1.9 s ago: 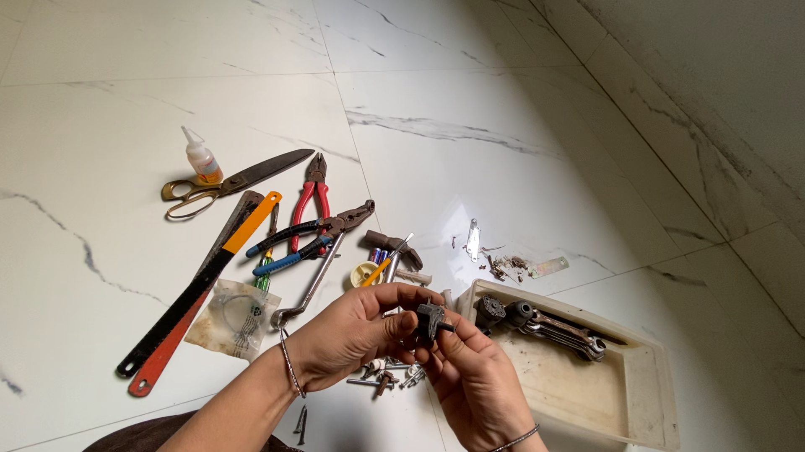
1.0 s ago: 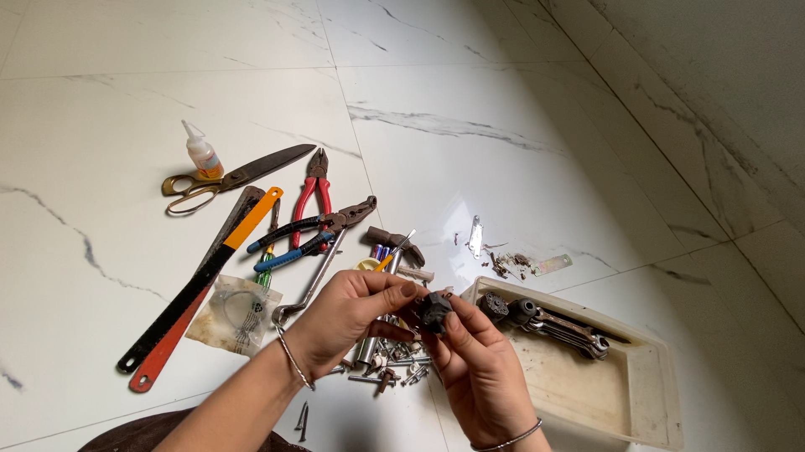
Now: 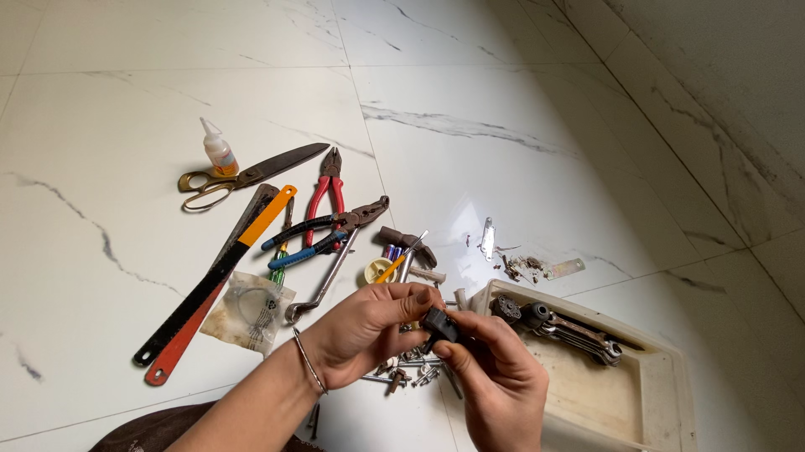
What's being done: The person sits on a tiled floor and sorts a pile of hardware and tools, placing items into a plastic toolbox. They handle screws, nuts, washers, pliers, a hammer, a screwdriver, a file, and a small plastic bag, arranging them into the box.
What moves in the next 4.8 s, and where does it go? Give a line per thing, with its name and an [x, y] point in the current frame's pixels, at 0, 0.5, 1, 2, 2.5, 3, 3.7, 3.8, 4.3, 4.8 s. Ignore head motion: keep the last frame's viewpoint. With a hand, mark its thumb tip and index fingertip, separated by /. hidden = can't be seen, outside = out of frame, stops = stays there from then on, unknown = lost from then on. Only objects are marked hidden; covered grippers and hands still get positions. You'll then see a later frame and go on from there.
black plastic knob with bolt: [439, 326] [435, 333] [459, 309] [457, 309] [465, 335] [461, 325] [644, 317] [671, 344] [647, 368] [642, 366]
left hand: [425, 293]/[435, 313] [414, 298]/[434, 315] [445, 310]/[451, 293] [448, 311]/[440, 317] [442, 333]/[455, 318] [441, 327]/[448, 316] [447, 293]/[453, 282] [452, 311]/[457, 301] [474, 368]/[474, 350] [470, 366]/[469, 347]
right hand: [442, 347]/[449, 316] [440, 353]/[446, 319] [473, 322]/[470, 304] [463, 326]/[469, 313] [483, 340]/[473, 314] [474, 334]/[467, 311] [659, 331]/[646, 323] [677, 349]/[669, 344] [652, 373]/[656, 372] [641, 371]/[649, 361]

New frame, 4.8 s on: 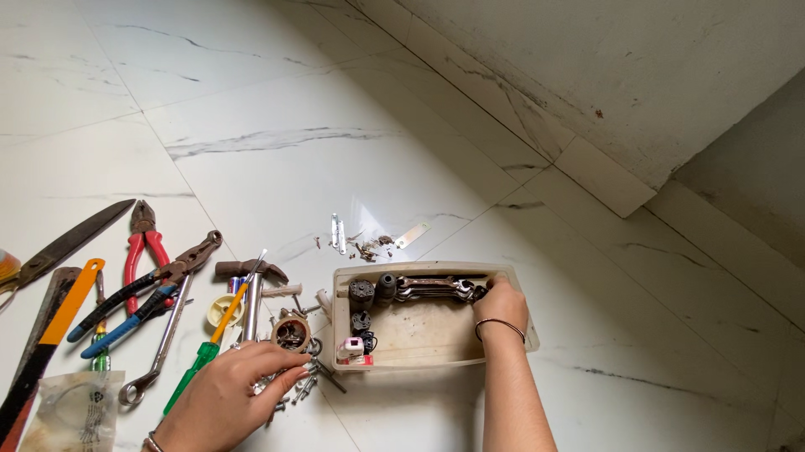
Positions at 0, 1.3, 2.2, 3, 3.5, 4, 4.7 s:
black plastic knob with bolt: [479, 293] [439, 298] [439, 298] [439, 298] hidden hidden hidden
cream plastic spool: [225, 311] [225, 311] [191, 326] [229, 327] [433, 267] [467, 280] [442, 286]
left hand: [303, 375]/[303, 355] [210, 375]/[187, 364] [181, 358]/[198, 323] [247, 321]/[264, 312] [255, 319]/[265, 306] stops
right hand: [485, 296]/[490, 284] [259, 384]/[269, 355] [251, 391]/[265, 361] [237, 350]/[260, 297] [454, 278]/[476, 252] [484, 294]/[493, 270] [476, 303]/[489, 270]

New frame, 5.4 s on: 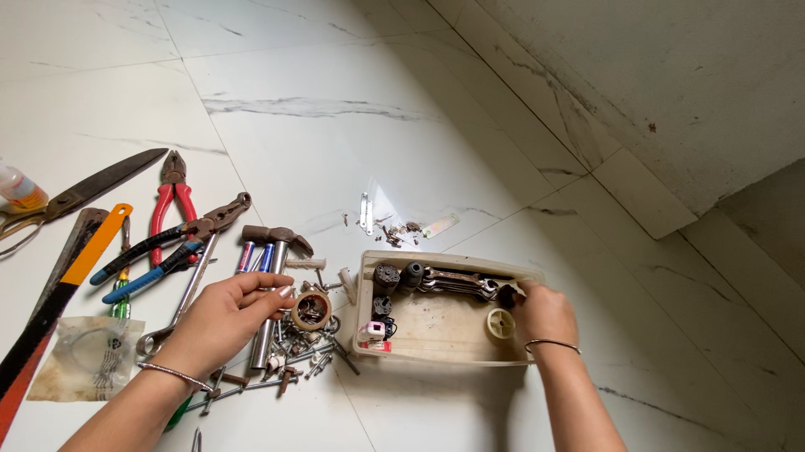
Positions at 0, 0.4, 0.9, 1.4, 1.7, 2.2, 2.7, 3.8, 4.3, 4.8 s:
black plastic knob with bolt: [507, 296] [520, 295] [505, 328] [517, 308] [510, 314] [513, 293] [510, 292] [513, 285] [492, 303] [492, 303]
left hand: [286, 292]/[289, 284] [279, 286]/[283, 281] [282, 289]/[286, 282] [285, 291]/[288, 283] [284, 291]/[287, 283] [286, 289]/[289, 281] [286, 288]/[286, 281] [267, 278]/[274, 272] [228, 276]/[233, 263] [245, 333]/[263, 302]
right hand: [517, 296]/[518, 288] [536, 298]/[528, 290] [513, 328]/[511, 319] [527, 303]/[527, 293] [521, 310]/[518, 303] [525, 289]/[525, 281] [516, 280]/[524, 285] [515, 290]/[531, 275] [393, 321]/[395, 308] [323, 353]/[316, 325]

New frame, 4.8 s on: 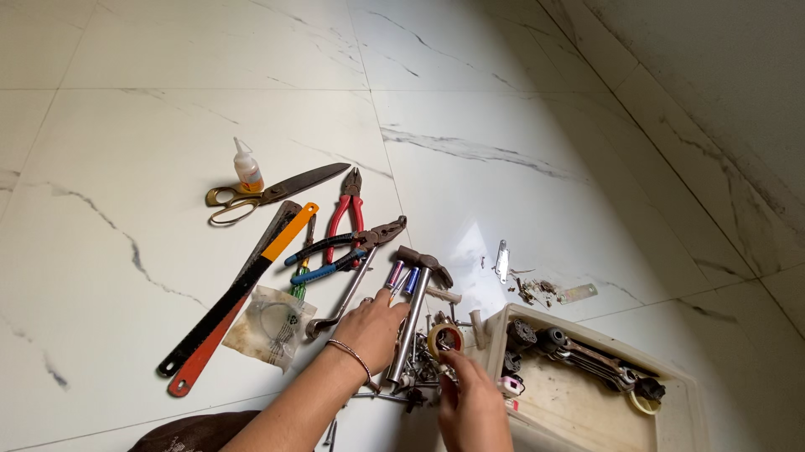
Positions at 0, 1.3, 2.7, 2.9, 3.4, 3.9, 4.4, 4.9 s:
small clear plastic bag with wire coil: [268, 326] [247, 323] [451, 335] [453, 336] [444, 353] [434, 342] [443, 328] [444, 332]
left hand: [384, 337]/[402, 313] [325, 288]/[330, 280] [437, 304]/[444, 309] [438, 302]/[443, 309] [448, 332]/[456, 306] [420, 315]/[442, 317] [443, 334]/[457, 303] [444, 334]/[460, 303]
right hand: [446, 378]/[444, 350] [425, 384]/[427, 356] [474, 345]/[474, 337] [479, 345]/[472, 339] [475, 346]/[472, 336] [456, 346]/[471, 327] [449, 346]/[479, 325] [454, 341]/[469, 314]

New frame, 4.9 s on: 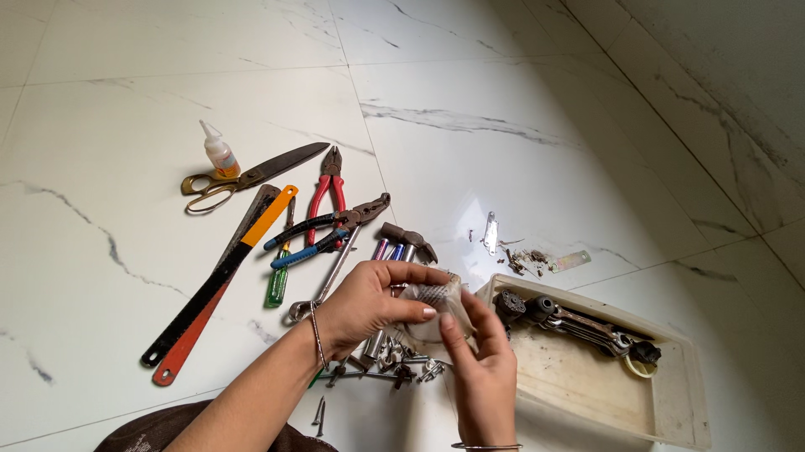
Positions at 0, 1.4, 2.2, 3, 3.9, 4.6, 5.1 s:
small clear plastic bag with wire coil: [433, 311] [443, 317] [437, 310] [433, 316] [558, 365] [541, 356] [527, 359]
left hand: [431, 313]/[448, 281] [417, 284]/[424, 285] [432, 317]/[449, 278] [418, 309]/[418, 303] [422, 262]/[422, 280] [427, 266]/[423, 280] [419, 265]/[419, 275]
right hand: [443, 320]/[460, 293] [491, 312]/[499, 306] [440, 330]/[458, 292] [450, 329]/[447, 319] [583, 357]/[577, 352] [549, 358]/[548, 333] [545, 357]/[533, 335]

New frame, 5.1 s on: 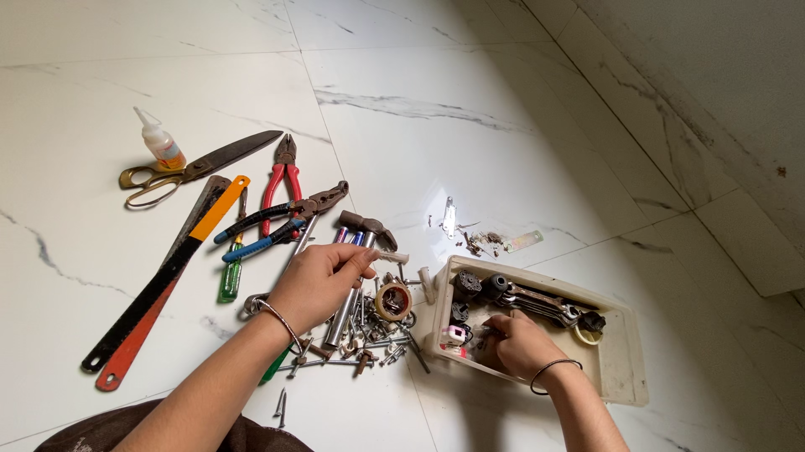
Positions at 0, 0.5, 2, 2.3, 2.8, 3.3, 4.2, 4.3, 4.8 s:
small clear plastic bag with wire coil: [483, 344] [485, 344] [485, 344] [485, 344] hidden hidden [475, 341] [456, 361] [456, 361]
yellow and red tape roll: [394, 301] [394, 301] [434, 310] [513, 328] [486, 342] [486, 348] [486, 351] [487, 353] hidden
left hand: [371, 257]/[373, 267] [353, 247]/[357, 248] [421, 317]/[427, 304] [388, 281]/[389, 279] [387, 287]/[388, 286] [384, 283]/[386, 284] [322, 247]/[323, 243] [314, 256]/[311, 247] [324, 318]/[328, 291]
right hand: [501, 341]/[490, 320] [503, 326]/[517, 318] [426, 335]/[444, 279] [491, 344]/[524, 304] [485, 339]/[495, 311] [492, 337]/[494, 320] [491, 340]/[501, 316] [494, 329]/[506, 309] [413, 331]/[413, 316]

